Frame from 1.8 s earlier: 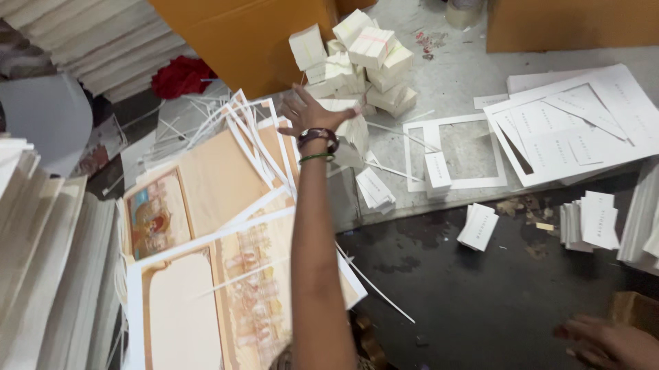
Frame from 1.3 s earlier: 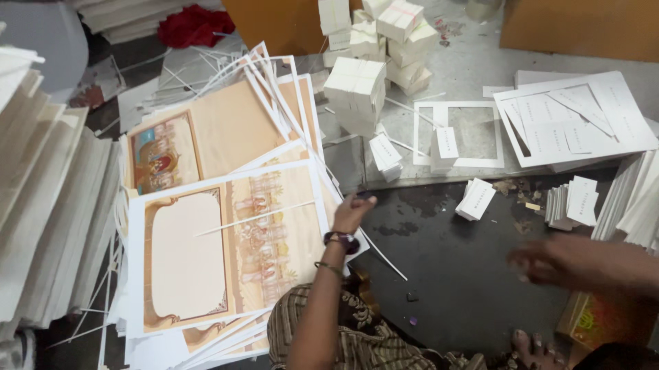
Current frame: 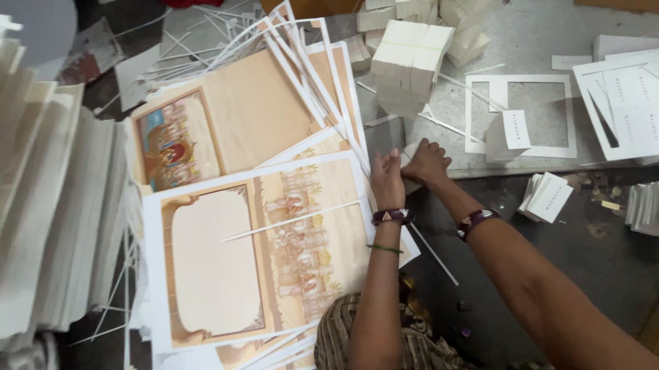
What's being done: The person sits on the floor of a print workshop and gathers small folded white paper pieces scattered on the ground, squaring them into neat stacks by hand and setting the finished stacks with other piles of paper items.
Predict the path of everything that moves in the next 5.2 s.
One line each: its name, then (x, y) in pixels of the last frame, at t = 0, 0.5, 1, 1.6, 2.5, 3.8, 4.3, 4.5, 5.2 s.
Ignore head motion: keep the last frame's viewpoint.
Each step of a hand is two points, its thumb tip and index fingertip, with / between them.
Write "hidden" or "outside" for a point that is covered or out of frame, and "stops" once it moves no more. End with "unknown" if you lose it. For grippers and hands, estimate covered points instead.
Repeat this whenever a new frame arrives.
stack of white printed cards: (410, 168) (501, 257) (495, 263) (500, 264) stops
thin bunch of white cards: hidden hidden hidden hidden (520, 182) (506, 217) (479, 236) hidden hidden
left hand: (395, 152)/(378, 151) (412, 172)/(407, 168) (476, 233)/(458, 209) (477, 241)/(468, 219) (481, 244)/(480, 226) (479, 243)/(477, 225) (477, 244)/(469, 218) (478, 245)/(470, 220) (475, 245)/(464, 224)
right hand: (388, 167)/(424, 142) (484, 279)/(489, 215) (466, 276)/(465, 224) (505, 259)/(519, 218) (505, 182)/(552, 170) (526, 229)/(517, 211) (482, 241)/(475, 222) (505, 245)/(509, 215) (491, 258)/(499, 229)

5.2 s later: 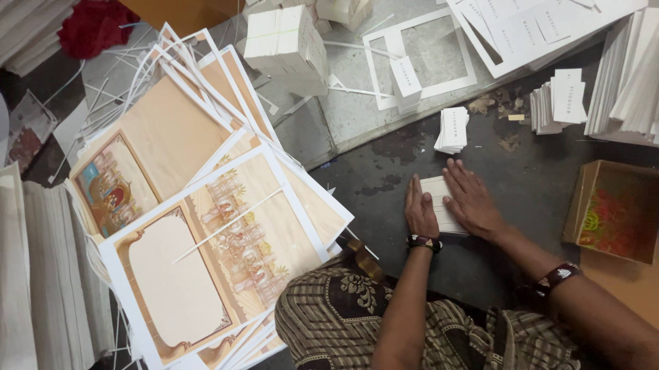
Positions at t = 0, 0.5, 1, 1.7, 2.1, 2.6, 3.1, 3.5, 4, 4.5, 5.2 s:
stack of white printed cards: (441, 205) (441, 210) (440, 203) (450, 188) (486, 192) (479, 177) (507, 183) (522, 175) (489, 175) (474, 177) (466, 197)
left hand: (427, 191)/(416, 174) (430, 191)/(422, 174) (357, 182)/(343, 169) (445, 200)/(443, 170) (466, 204)/(461, 165) (449, 197)/(453, 163) (481, 192)/(495, 162) (504, 176)/(523, 147) (467, 203)/(500, 153) (492, 191)/(441, 118) (484, 198)/(436, 140)
right hand: (447, 198)/(448, 168) (446, 231)/(430, 177) (443, 225)/(428, 168) (436, 198)/(447, 128) (539, 166)/(535, 156) (569, 176)/(575, 174) (596, 167)/(601, 152) (552, 130)/(544, 119) (517, 137)/(507, 132) (522, 190)/(509, 190) (546, 154)/(519, 142)

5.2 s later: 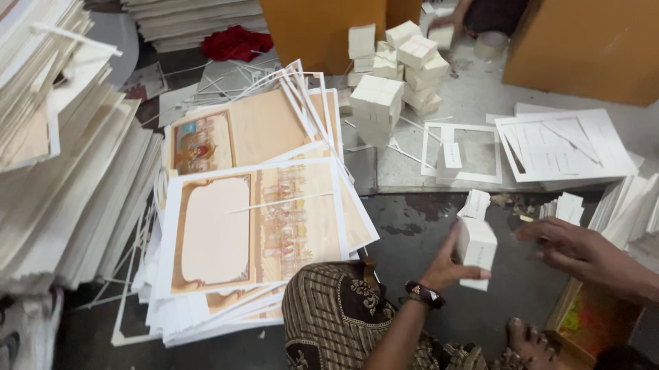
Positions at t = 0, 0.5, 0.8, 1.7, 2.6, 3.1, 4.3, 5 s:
stack of white printed cards: (476, 251) (386, 172) (382, 177) (387, 169) stops
stack of white printed cards: (562, 211) (562, 211) (562, 211) (549, 228) (473, 212) (485, 218) (464, 270) (468, 266)
left hand: (485, 273)/(457, 216) (404, 187)/(363, 164) (405, 195)/(368, 174) (555, 219)/(537, 230) (469, 198)/(473, 209) (461, 214)/(472, 214) (458, 270)/(447, 247) (452, 265)/(438, 243)

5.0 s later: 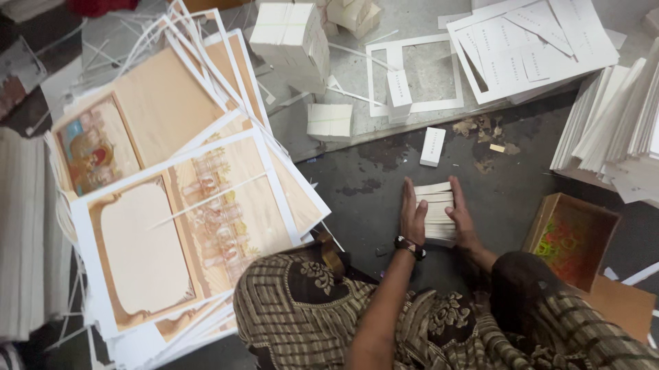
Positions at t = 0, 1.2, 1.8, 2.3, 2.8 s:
stack of white printed cards: (436, 211) (429, 196) (434, 195) (435, 199) (425, 198)
left hand: (424, 201)/(408, 180) (428, 186)/(416, 167) (423, 188)/(416, 166) (410, 185)/(409, 171) (401, 185)/(398, 170)
right hand: (444, 205)/(452, 172) (428, 221)/(423, 169) (444, 196)/(453, 157) (444, 194)/(448, 162) (435, 222)/(422, 173)

